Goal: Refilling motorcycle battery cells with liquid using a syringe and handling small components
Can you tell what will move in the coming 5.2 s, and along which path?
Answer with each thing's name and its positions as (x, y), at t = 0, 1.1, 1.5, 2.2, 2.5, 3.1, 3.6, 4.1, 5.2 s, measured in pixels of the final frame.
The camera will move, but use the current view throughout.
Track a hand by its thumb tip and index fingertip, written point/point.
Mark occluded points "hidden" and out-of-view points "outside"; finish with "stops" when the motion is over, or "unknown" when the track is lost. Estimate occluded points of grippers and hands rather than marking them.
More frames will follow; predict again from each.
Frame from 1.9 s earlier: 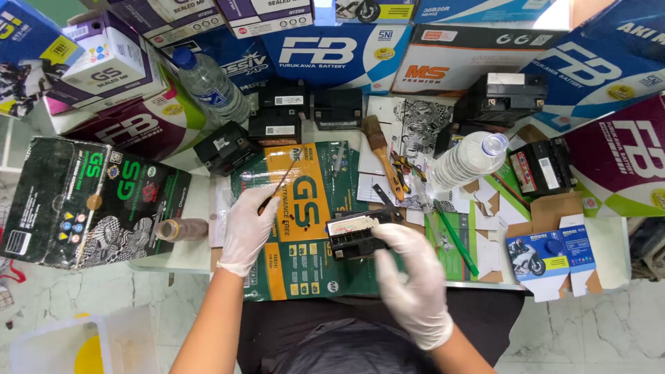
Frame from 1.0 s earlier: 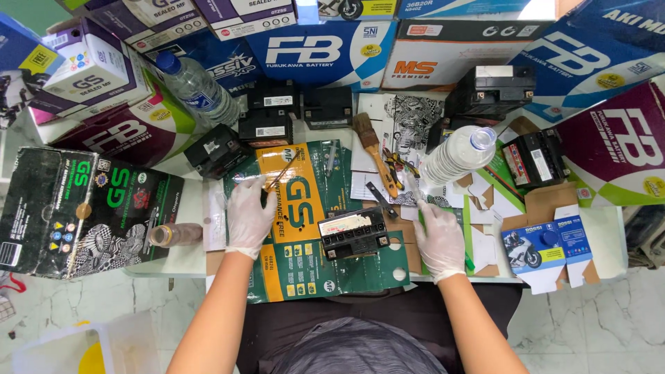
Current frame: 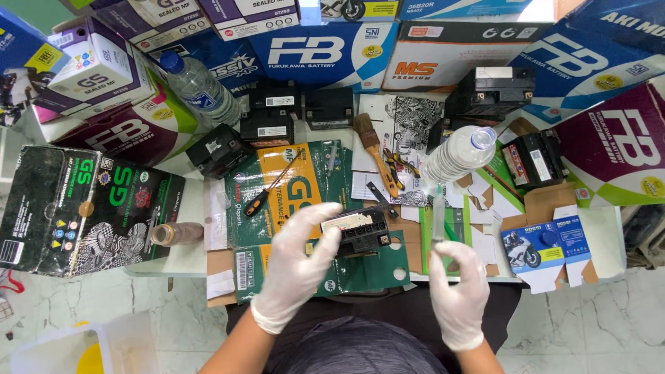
clear plastic syringe: (437, 223) (374, 273) (405, 289) (456, 284) (457, 280) (457, 264) (449, 239) (451, 230) (454, 229)
left hand: (336, 230)/(339, 208) (373, 243)/(387, 233) (350, 242)/(342, 202) (358, 261)/(354, 207) stops
right hand: (435, 256)/(439, 248) (365, 368)/(363, 275) outside/(400, 295) (529, 338)/(440, 270) (526, 326)/(439, 264) (533, 283)/(433, 247) (514, 233)/(427, 228) (497, 215)/(423, 222) (517, 214)/(432, 222)

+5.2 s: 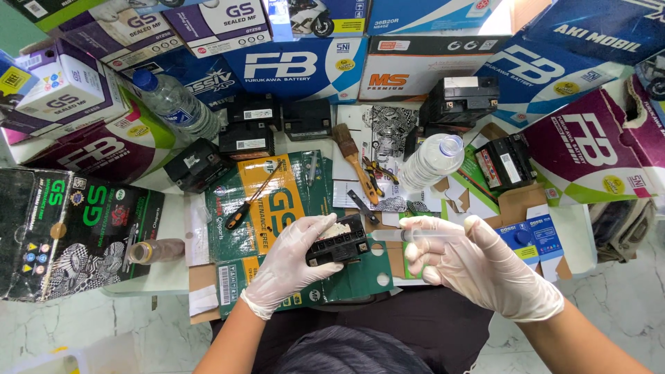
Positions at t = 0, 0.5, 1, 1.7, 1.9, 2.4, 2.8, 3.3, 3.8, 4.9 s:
right hand: (475, 219)/(402, 229) (477, 221)/(402, 227) (477, 222)/(403, 226) (473, 223)/(405, 227) (473, 221)/(404, 228) (471, 224)/(405, 229) (472, 225)/(405, 228) (467, 220)/(407, 227) (466, 221)/(407, 228) (458, 225)/(409, 229)

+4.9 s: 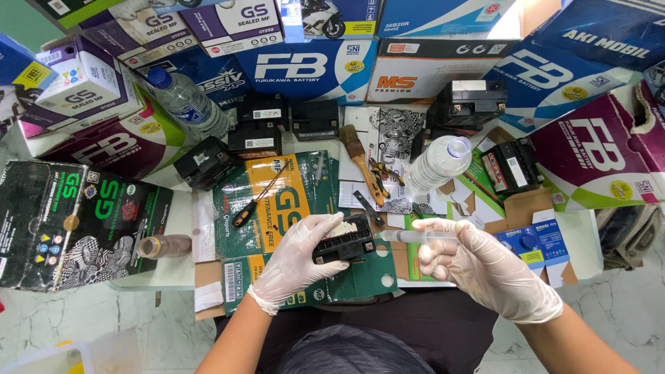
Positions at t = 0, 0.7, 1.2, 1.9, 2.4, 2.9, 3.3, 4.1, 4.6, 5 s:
right hand: (466, 224)/(417, 228) (464, 226)/(419, 228) (461, 225)/(419, 230) (456, 225)/(420, 229) (453, 227)/(419, 230) (451, 228)/(418, 231) (449, 228)/(419, 232) (447, 228)/(418, 232) (440, 229)/(418, 233) (422, 250)/(411, 232)

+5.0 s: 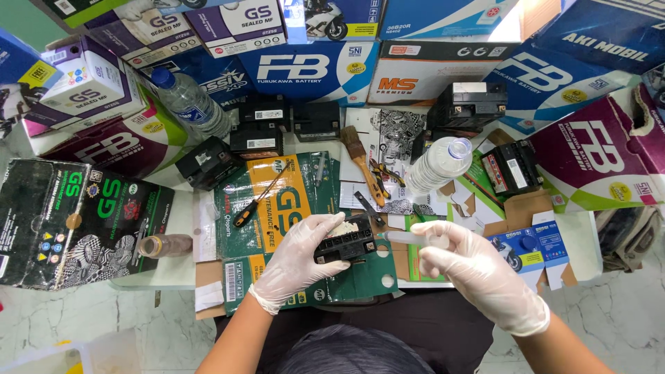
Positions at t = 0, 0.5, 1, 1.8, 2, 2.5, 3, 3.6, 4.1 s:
clear plastic syringe: (417, 239) (419, 258) (422, 255) (431, 244) (447, 243) (475, 242) (472, 209) (479, 167) (442, 171)
left hand: (346, 266)/(342, 215) (348, 267)/(342, 214) (377, 255)/(378, 231) (393, 224)/(394, 217) (405, 217)/(407, 187) (462, 220)/(467, 188) (465, 261)/(474, 249) (463, 210)/(461, 202) (425, 206)/(420, 195)
right hand: (423, 249)/(412, 232) (426, 271)/(410, 242) (441, 267)/(424, 247) (437, 266)/(435, 230) (450, 266)/(453, 233) (474, 259)/(485, 239) (451, 254)/(456, 222) (450, 205)/(454, 187) (449, 170)/(495, 130)

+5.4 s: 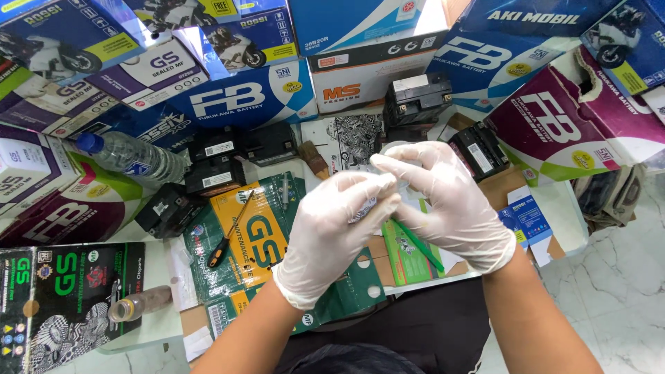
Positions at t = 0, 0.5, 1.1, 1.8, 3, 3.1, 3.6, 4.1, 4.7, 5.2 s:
clear plastic syringe: (370, 203) (385, 171) (392, 154) (403, 151) hidden hidden hidden hidden hidden (410, 146)
left hand: (395, 195)/(391, 187) (409, 165)/(412, 145) (415, 143)/(424, 128) (414, 133)/(409, 124) (423, 138)/(414, 134) (423, 138)/(414, 134) (424, 137)/(414, 134) (429, 135)/(420, 135) (433, 130)/(425, 130) (428, 124)/(422, 125)
right hand: (382, 199)/(371, 159) (395, 170)/(392, 156) (404, 153)/(400, 161) (403, 137)/(389, 138) (400, 145)/(389, 152) (401, 146)/(391, 156) (406, 156)/(392, 162) stops

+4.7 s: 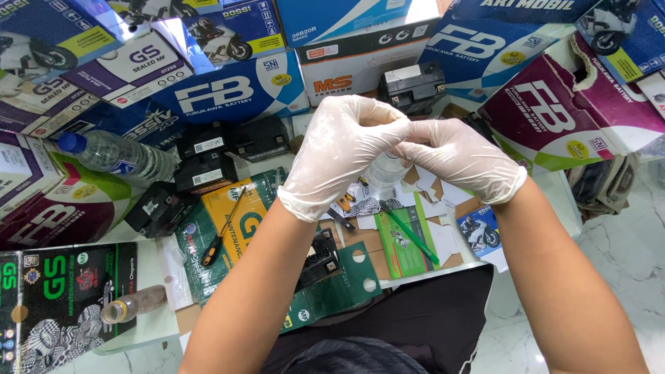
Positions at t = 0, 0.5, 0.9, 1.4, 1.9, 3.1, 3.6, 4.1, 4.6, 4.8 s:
left hand: (424, 124)/(416, 124) (419, 118)/(413, 119) (416, 119)/(412, 117) (415, 116)/(414, 114) (417, 114)/(416, 113) (399, 120)/(403, 140) stops
right hand: (397, 149)/(386, 158) (393, 151)/(382, 158) (394, 147)/(382, 145) (392, 147)/(380, 138) (395, 149)/(382, 142) (392, 147)/(381, 147) (393, 147)/(384, 151) (393, 148)/(386, 153) (393, 147)/(386, 153) (393, 148)/(391, 159)

